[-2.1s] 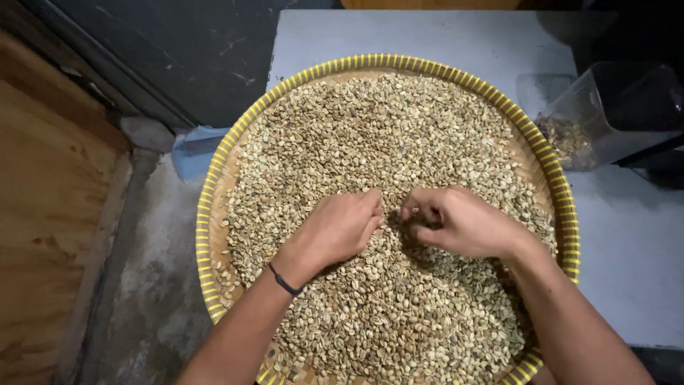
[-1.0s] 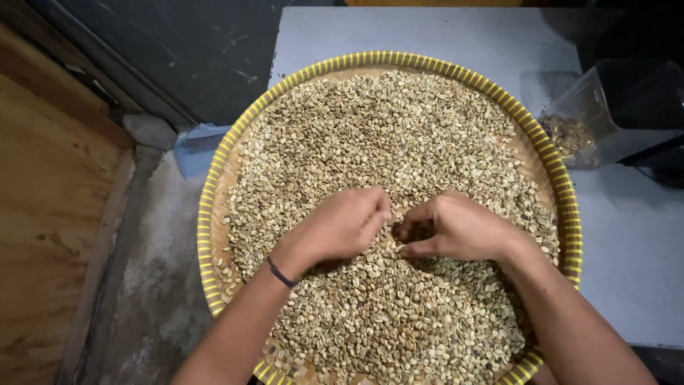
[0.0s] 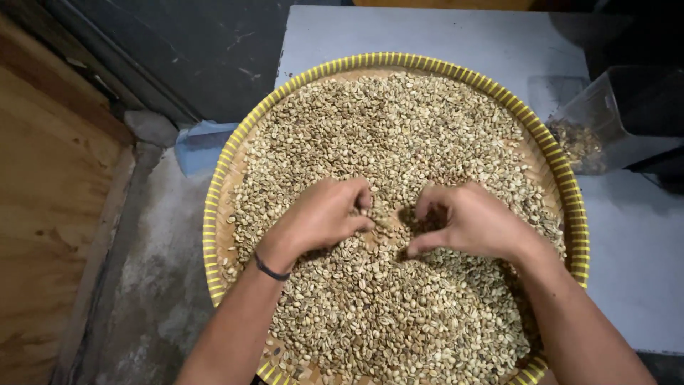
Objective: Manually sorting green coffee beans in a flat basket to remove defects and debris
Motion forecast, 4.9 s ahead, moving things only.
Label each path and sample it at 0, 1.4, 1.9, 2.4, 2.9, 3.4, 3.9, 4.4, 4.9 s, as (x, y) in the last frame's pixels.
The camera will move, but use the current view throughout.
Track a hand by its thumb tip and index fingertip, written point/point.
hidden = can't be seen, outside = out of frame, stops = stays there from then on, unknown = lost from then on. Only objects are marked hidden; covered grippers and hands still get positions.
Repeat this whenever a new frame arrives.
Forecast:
left hand: (365, 230)/(362, 216) (377, 237)/(383, 231) (379, 235)/(371, 236) (381, 215)/(377, 220) (360, 185)/(367, 187) (377, 227)/(386, 218) (380, 228)/(381, 226) (375, 221)/(386, 217) (388, 229)/(387, 228)
right hand: (410, 247)/(416, 226) (434, 198)/(430, 196) (414, 223)/(403, 221) (428, 212)/(428, 205) (402, 234)/(395, 229) (402, 242)/(406, 235) (430, 210)/(413, 223) (412, 243)/(409, 241) (445, 211)/(435, 221)

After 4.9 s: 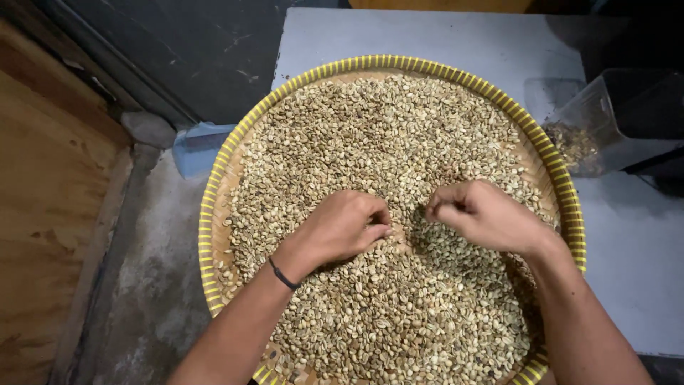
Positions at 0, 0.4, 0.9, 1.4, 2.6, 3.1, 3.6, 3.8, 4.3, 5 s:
left hand: (384, 232)/(383, 232) (389, 229)/(383, 232) (391, 216)/(382, 218) (360, 155)/(395, 180) (437, 236)/(424, 182) (435, 227)/(427, 176) (365, 168)/(359, 144) (368, 175)/(361, 141) (402, 206)/(407, 198) (373, 207)/(387, 210)
right hand: (441, 214)/(431, 224) (438, 243)/(427, 238) (423, 219)/(424, 229) (420, 178)/(389, 195) (658, 51)/(659, 89) (521, 182)/(519, 156) (322, 230)/(356, 175) (308, 260)/(328, 191) (403, 276)/(373, 268) (430, 221)/(430, 215)

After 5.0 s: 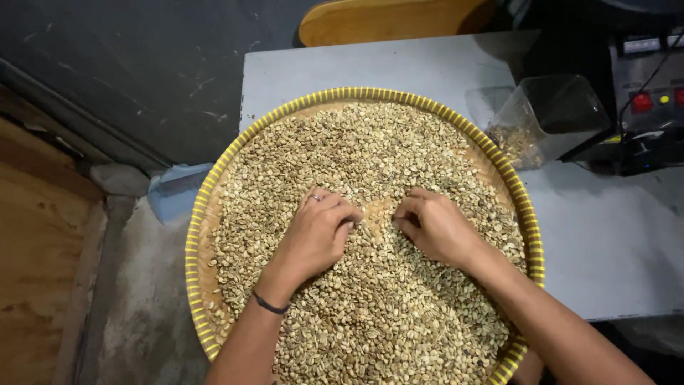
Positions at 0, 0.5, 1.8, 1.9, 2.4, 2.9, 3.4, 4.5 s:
left hand: (348, 227)/(361, 227) (358, 236)/(356, 235) (324, 191)/(324, 188) (319, 191)/(325, 190) (337, 213)/(341, 217) (349, 232)/(349, 234) (322, 202)/(331, 210) (341, 235)/(342, 233)
right hand: (402, 231)/(402, 225) (401, 204)/(391, 206) (397, 204)/(384, 204) (385, 198)/(371, 210) (363, 223)/(359, 220) (373, 216)/(358, 213) (370, 222)/(365, 219) (376, 230)/(375, 232)

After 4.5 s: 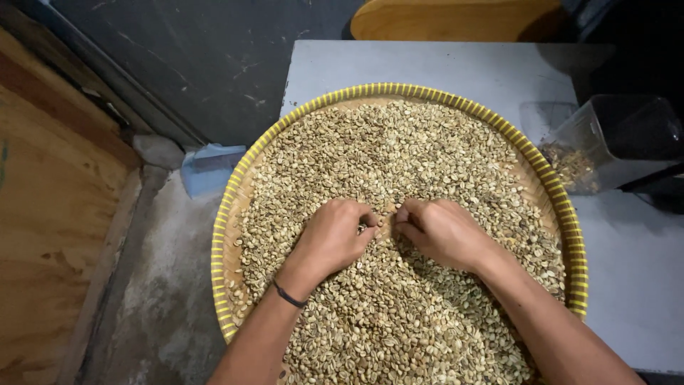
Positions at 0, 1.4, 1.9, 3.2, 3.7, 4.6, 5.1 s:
left hand: (369, 234)/(370, 232) (336, 180)/(343, 200) (377, 212)/(364, 205) (358, 214)/(364, 210) (360, 213)/(364, 214) (357, 218)/(354, 223) (341, 178)/(350, 187)
right hand: (405, 235)/(404, 236) (373, 230)/(366, 225) (404, 217)/(409, 216) (407, 232)/(410, 231) (407, 231)/(408, 232) (415, 202)/(410, 201) (388, 234)/(377, 243)

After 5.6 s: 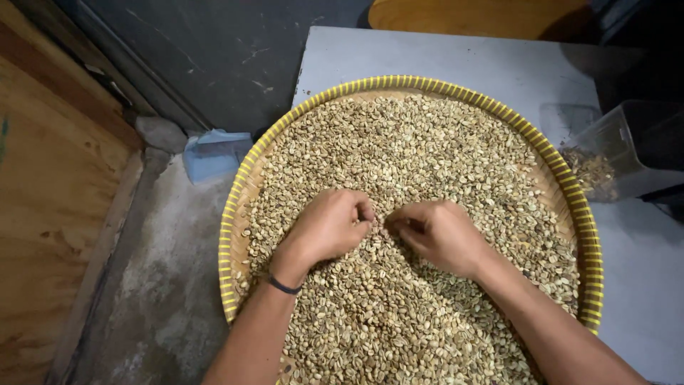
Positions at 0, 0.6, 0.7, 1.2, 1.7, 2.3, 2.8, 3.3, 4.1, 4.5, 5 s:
left hand: (366, 231)/(366, 230) (364, 228)/(366, 231) (363, 228)/(366, 229) (377, 237)/(384, 238) (363, 195)/(363, 205) (366, 208)/(370, 207) (372, 212)/(370, 208) (366, 266)/(358, 257) (351, 202)/(356, 202) (376, 225)/(382, 219) (405, 228)/(416, 225)
right hand: (402, 232)/(388, 227) (391, 242)/(381, 236) (392, 238)/(383, 234) (411, 231)/(401, 225) (389, 245)/(384, 242) (434, 193)/(434, 193) (393, 251)/(393, 241) (420, 219)/(410, 216) (426, 211)/(426, 203) (440, 209)/(436, 196) (448, 198)/(444, 186)

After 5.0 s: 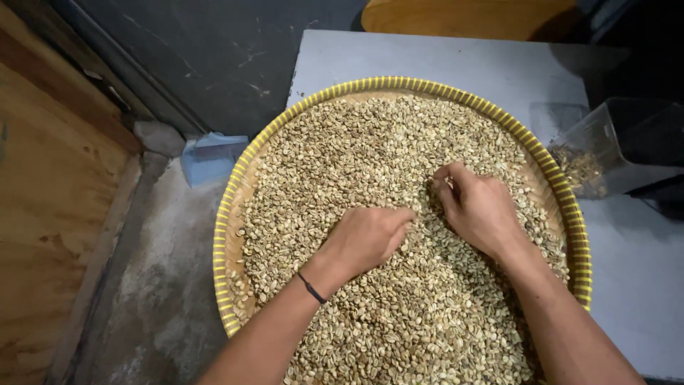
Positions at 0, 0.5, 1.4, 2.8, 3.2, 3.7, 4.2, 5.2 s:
left hand: (397, 226)/(408, 222) (391, 225)/(406, 219) (361, 174)/(370, 187) (373, 199)/(377, 203) (354, 179)/(363, 185) (353, 220)/(363, 220) (361, 208)/(363, 213) (357, 198)/(350, 214)
right hand: (439, 195)/(435, 184) (421, 231)/(410, 223) (433, 220)/(421, 215) (417, 234)/(408, 235) (410, 231)/(401, 224) (394, 223)/(385, 220) (400, 220)/(388, 214) (386, 241)/(377, 237)

